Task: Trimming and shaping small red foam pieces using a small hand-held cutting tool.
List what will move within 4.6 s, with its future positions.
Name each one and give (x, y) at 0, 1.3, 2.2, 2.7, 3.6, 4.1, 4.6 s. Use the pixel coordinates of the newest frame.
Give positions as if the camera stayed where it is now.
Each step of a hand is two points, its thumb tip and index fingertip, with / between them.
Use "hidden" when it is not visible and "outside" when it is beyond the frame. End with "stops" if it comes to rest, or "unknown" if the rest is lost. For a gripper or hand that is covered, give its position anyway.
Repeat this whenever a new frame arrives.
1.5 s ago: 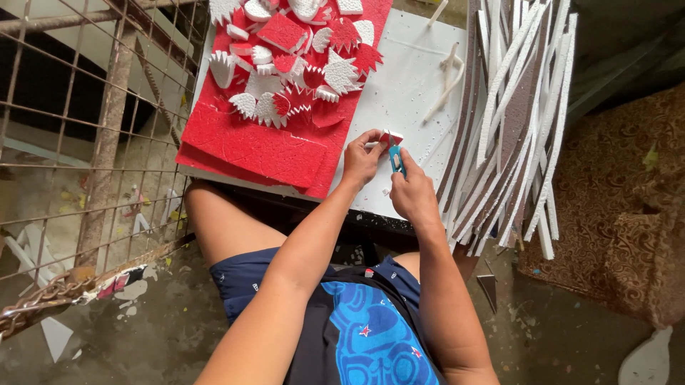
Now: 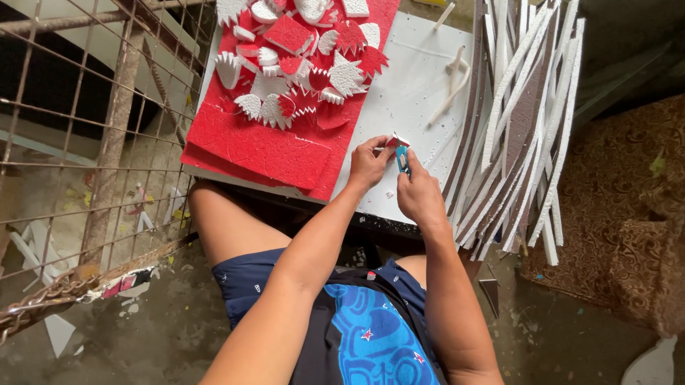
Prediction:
blue utility knife: (402, 158) (398, 156) (407, 120) (437, 139) (422, 146) (409, 170) (401, 170)
left hand: (393, 144)/(391, 140) (393, 149)/(392, 141) (396, 152)/(395, 145) (393, 148)/(392, 142) (390, 141)/(390, 139) (388, 131)/(387, 131) (390, 131)/(388, 131)
right hand: (405, 177)/(409, 154) (403, 173)/(404, 149) (397, 144)/(401, 130) (418, 152)/(425, 147) (403, 153)/(411, 155) (401, 184)/(414, 164) (398, 183)/(403, 161)

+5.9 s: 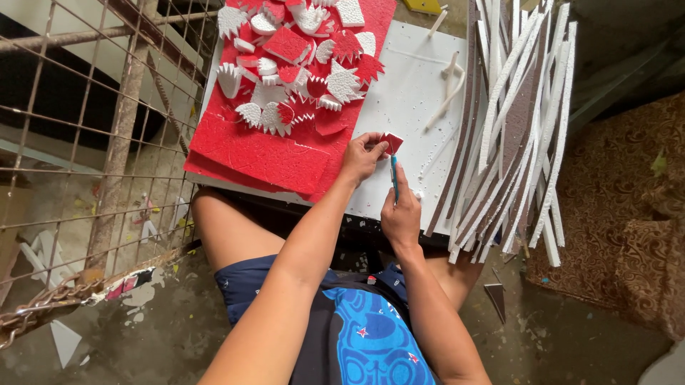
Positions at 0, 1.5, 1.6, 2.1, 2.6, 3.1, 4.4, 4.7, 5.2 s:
blue utility knife: (394, 174) (394, 153) (394, 153) (396, 148) (400, 158) (397, 160) (394, 156) (401, 156) (431, 153)
right hand: (395, 192)/(397, 164) (398, 175)/(396, 149) (398, 175)/(396, 149) (400, 175)/(400, 148) (398, 176)/(406, 153) (397, 177)/(403, 154) (397, 171)/(401, 151) (402, 174)/(407, 151) (422, 167)/(432, 156)

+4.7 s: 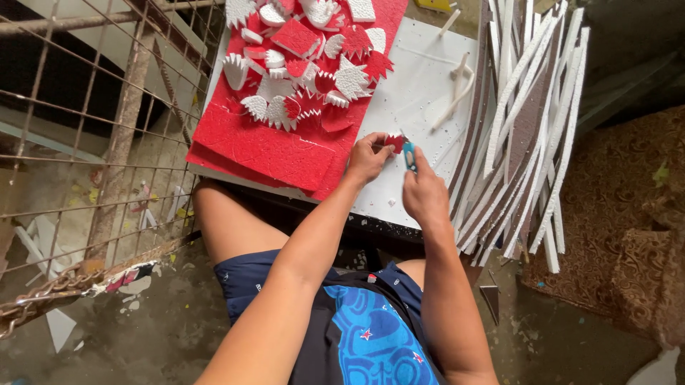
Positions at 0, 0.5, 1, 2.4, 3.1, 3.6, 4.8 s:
blue utility knife: (410, 156) (440, 154) (438, 155) (424, 154) (402, 175) (402, 177) (407, 174)
right hand: (411, 175)/(416, 152) (430, 169)/(440, 157) (420, 160)/(436, 153) (415, 163)/(423, 156) (398, 184)/(405, 164) (399, 185)/(405, 164) (407, 193)/(409, 166)

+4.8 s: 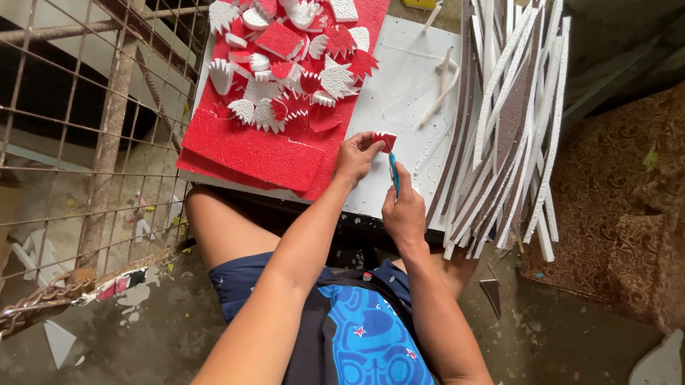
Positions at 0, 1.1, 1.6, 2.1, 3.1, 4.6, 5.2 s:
blue utility knife: (394, 171) (392, 159) (390, 157) (394, 164) (395, 160) (395, 155) (393, 150)
right hand: (395, 190)/(396, 163) (394, 179)/(393, 154) (394, 174)/(392, 152) (398, 186)/(398, 158) (393, 181)/(401, 153) (399, 169)/(401, 149) (399, 161)/(400, 144)

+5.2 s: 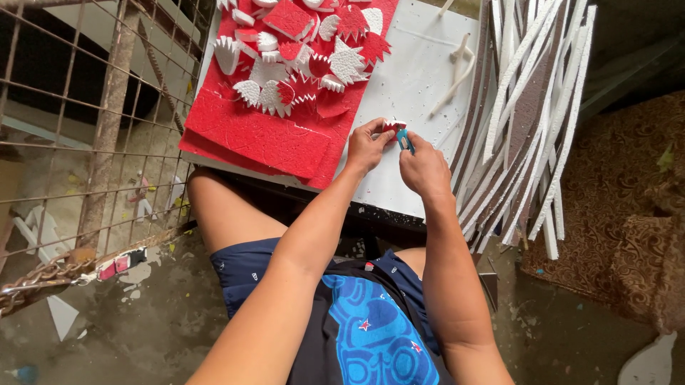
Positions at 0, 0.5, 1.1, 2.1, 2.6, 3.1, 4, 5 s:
blue utility knife: (405, 141) (405, 141) (420, 114) (428, 165) (415, 139) (404, 160) stops
right hand: (411, 152)/(412, 135) (412, 156)/(413, 137) (407, 133)/(418, 118) (420, 174)/(424, 171) (408, 151)/(412, 143) (397, 168)/(409, 151) (394, 169)/(403, 150) (399, 172)/(404, 151)

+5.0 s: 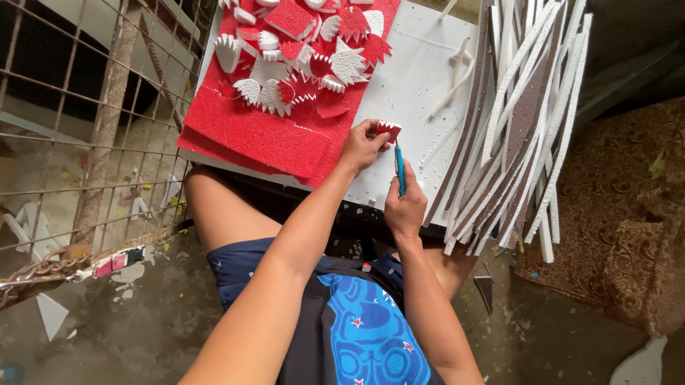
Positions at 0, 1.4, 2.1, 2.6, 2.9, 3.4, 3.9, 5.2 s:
blue utility knife: (399, 167) (396, 150) (394, 146) (412, 159) (408, 155) (406, 158) (404, 154) (406, 152)
right hand: (397, 178)/(402, 158) (395, 168)/(398, 142) (395, 171)/(398, 142) (412, 179)/(418, 152) (408, 172)/(415, 150) (405, 173)/(410, 152) (404, 170)/(408, 150) (410, 171)/(411, 146)

